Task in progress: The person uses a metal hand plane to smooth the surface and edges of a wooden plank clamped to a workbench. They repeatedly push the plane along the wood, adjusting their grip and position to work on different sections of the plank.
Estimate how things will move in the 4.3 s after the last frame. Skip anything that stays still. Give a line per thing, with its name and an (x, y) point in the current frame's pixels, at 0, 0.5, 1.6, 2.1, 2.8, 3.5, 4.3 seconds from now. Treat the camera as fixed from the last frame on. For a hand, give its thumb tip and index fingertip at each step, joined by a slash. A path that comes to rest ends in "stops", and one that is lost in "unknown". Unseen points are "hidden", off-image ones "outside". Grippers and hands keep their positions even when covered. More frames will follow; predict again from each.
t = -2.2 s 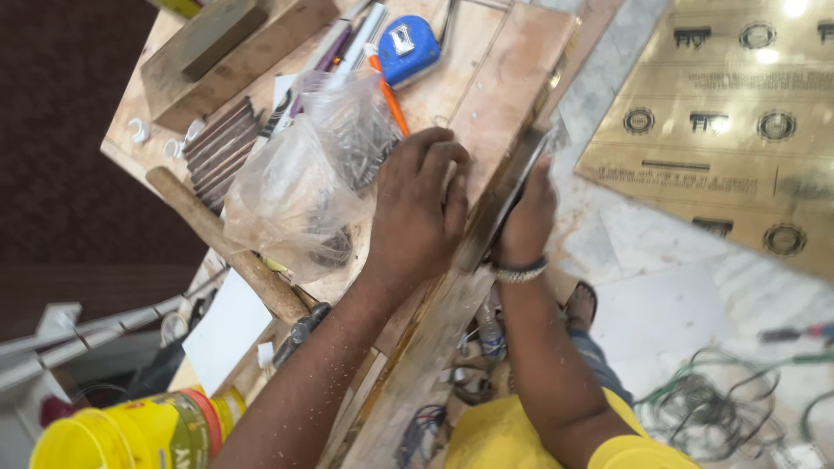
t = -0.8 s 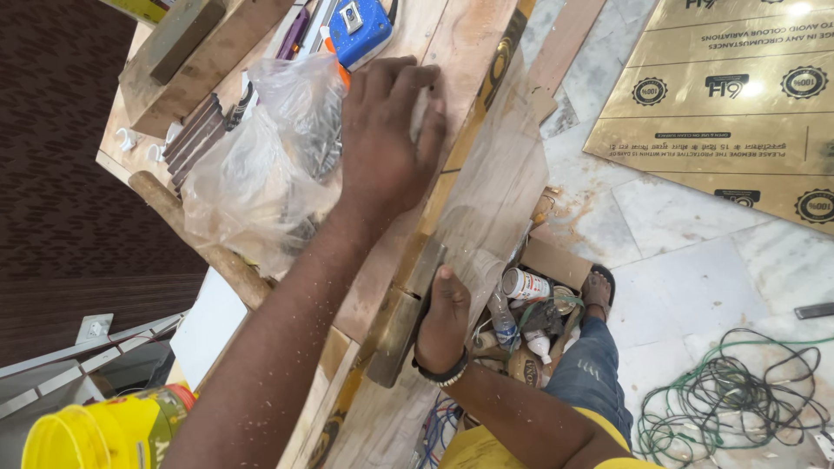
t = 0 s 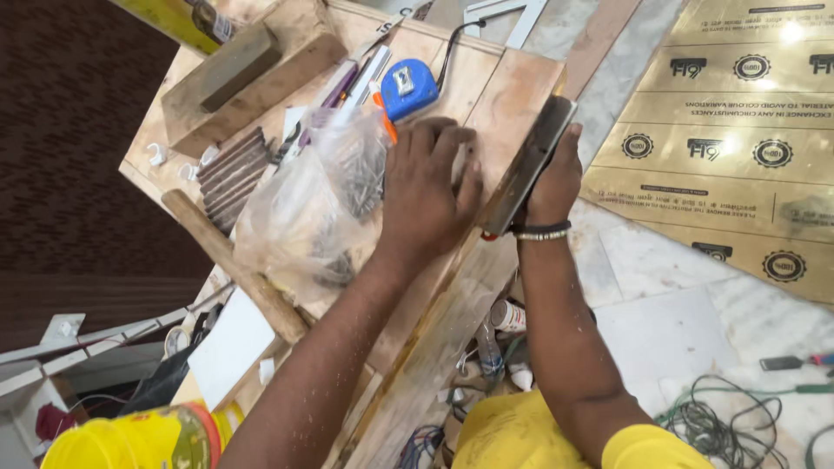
metal hand plane: (529, 167) (433, 337) (500, 221) (460, 298) (548, 143) (440, 315) (548, 123)
right hand: (579, 122)/(534, 129) (477, 305)/(441, 301) (548, 183)/(505, 191) (507, 261)/(471, 260) (602, 103)/(559, 105) (490, 278)/(455, 275) (602, 83)/(559, 87)

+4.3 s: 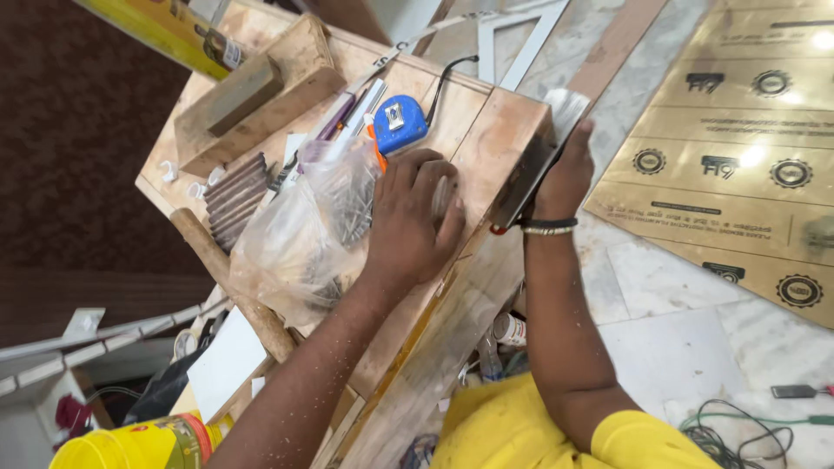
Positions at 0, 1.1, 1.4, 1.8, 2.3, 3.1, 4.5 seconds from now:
metal hand plane: (538, 162) (545, 194) (563, 164) (559, 262) (619, 344) (686, 310) (726, 214)
left hand: (458, 205)/(451, 175) (493, 213)/(484, 177) (479, 212)/(473, 179) (466, 193)/(459, 179) (558, 282)/(546, 252) (562, 236)/(573, 200) (679, 259)/(668, 243)
right hand: (592, 128)/(551, 127) (602, 161)/(553, 169) (620, 138)/(575, 132) (599, 229)/(559, 226) (622, 323)/(580, 327) (691, 290)/(661, 299) (730, 124)/(679, 225)

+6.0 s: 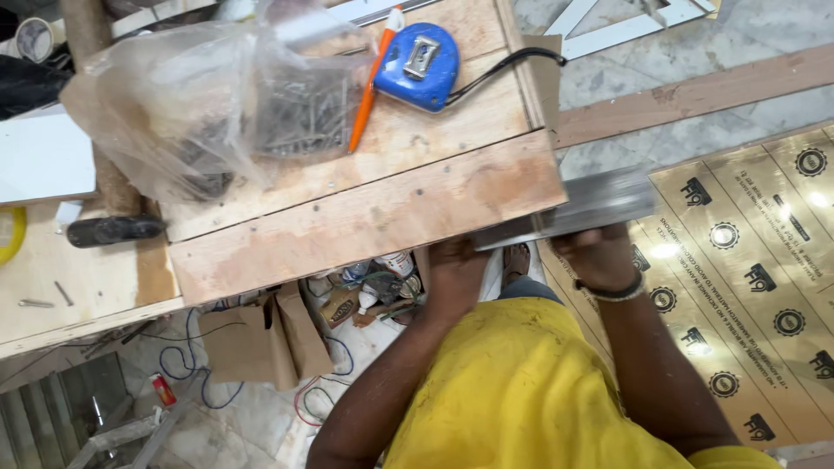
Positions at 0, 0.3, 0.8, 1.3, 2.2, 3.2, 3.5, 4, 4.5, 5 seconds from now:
metal hand plane: (563, 212) (504, 231) (326, 262) (549, 216) (283, 282) (432, 257) (307, 280) (527, 250) (528, 257) (529, 284)
left hand: (495, 247)/(495, 231) (438, 256)/(437, 240) (285, 274)/(284, 266) (481, 249)/(475, 236) (245, 289)/(243, 281) (367, 278)/(366, 270) (264, 291)/(263, 282) (449, 278)/(447, 268) (449, 282)/(442, 263) (430, 319)/(418, 303)
right hand: (586, 236)/(576, 213) (520, 252)/(509, 229) (331, 282)/(344, 259) (564, 246)/(549, 221) (295, 298)/(303, 282) (442, 273)/(430, 256) (325, 302)/(323, 279) (546, 277)/(528, 252) (544, 278)/(539, 233) (546, 285)/(522, 249)

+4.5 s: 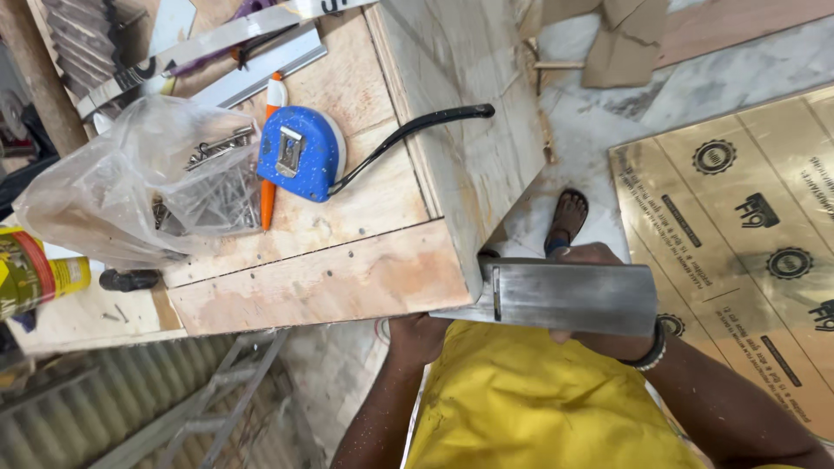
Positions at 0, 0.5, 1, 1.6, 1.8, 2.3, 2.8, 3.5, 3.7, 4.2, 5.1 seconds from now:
metal hand plane: (547, 294) (555, 317) (558, 319) (504, 313) (535, 306) (336, 341) (539, 325) (326, 333) (384, 316) (535, 315) (472, 322)
left hand: (459, 308)/(452, 287) (452, 330)/(444, 308) (453, 339)/(446, 316) (423, 328)/(415, 311) (446, 321)/(439, 317) (305, 341)/(300, 328) (450, 334)/(450, 320) (299, 335)/(294, 325) (351, 321)/(347, 308) (444, 316)/(442, 313) (407, 313)/(397, 319)
right hand: (552, 336)/(556, 275) (550, 348)/(528, 297) (558, 330)/(530, 290) (547, 329)/(511, 307) (577, 321)/(547, 299) (351, 365)/(355, 347) (569, 354)/(553, 318) (346, 355)/(344, 342) (397, 350)/(394, 323) (547, 360)/(536, 315) (466, 379)/(468, 329)

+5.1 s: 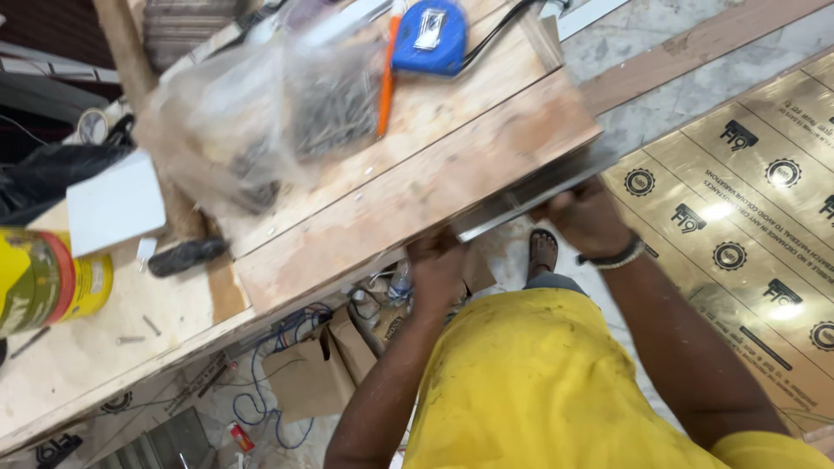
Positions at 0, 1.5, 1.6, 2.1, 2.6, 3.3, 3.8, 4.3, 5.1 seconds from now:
metal hand plane: (532, 193) (637, 122) (637, 122) (398, 262) (455, 283) (452, 325) (423, 288) (406, 259) (393, 248)
left hand: (457, 244)/(449, 251) (553, 188)/(547, 184) (553, 185)/(547, 186) (361, 299)/(355, 285) (438, 391)/(422, 343) (423, 347)/(423, 288) (410, 301)/(382, 258) (379, 301)/(364, 280) (357, 286)/(343, 271)
right hand: (556, 206)/(536, 187) (669, 146)/(636, 127) (669, 143)/(638, 125) (427, 268)/(418, 252) (471, 257)/(439, 257) (467, 283)/(426, 293) (529, 285)/(476, 259) (451, 253)/(447, 232) (446, 221)/(436, 218)

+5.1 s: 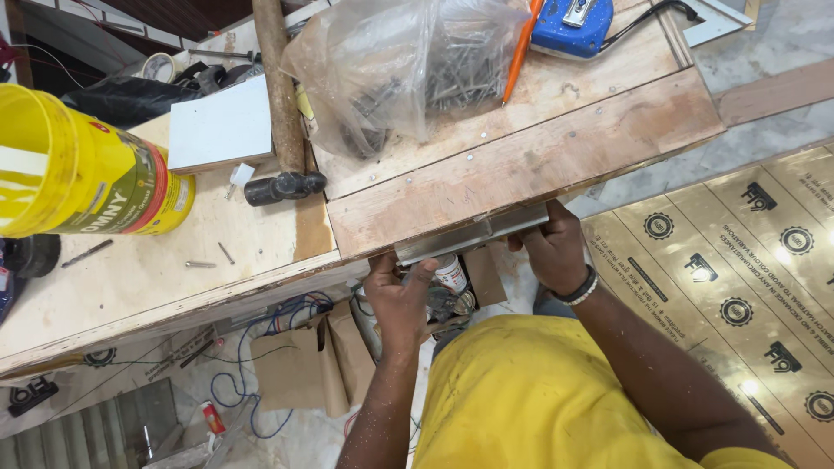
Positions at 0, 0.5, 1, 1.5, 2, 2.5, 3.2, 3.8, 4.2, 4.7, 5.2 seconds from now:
metal hand plane: (472, 233) (569, 209) (544, 220) (632, 197) (512, 232) (569, 214) (621, 199) (628, 196) (528, 220) (592, 201) (473, 241)
left hand: (434, 261)/(418, 245) (528, 235)/(506, 221) (498, 246)/(484, 240) (580, 229)/(570, 225) (481, 253)/(470, 240) (527, 239)/(514, 233) (572, 229)/(562, 225) (577, 229)/(569, 226) (482, 249)/(476, 242) (543, 234)/(532, 233) (439, 260)/(429, 257)
right hand: (524, 220)/(516, 215) (610, 195)/(603, 197) (590, 214)/(581, 208) (668, 193)/(662, 185) (563, 224)/(555, 220) (612, 213)/(603, 204) (651, 197)/(644, 186) (666, 195)/(660, 183) (568, 218)/(563, 211) (632, 194)/(625, 188) (535, 236)/(521, 224)

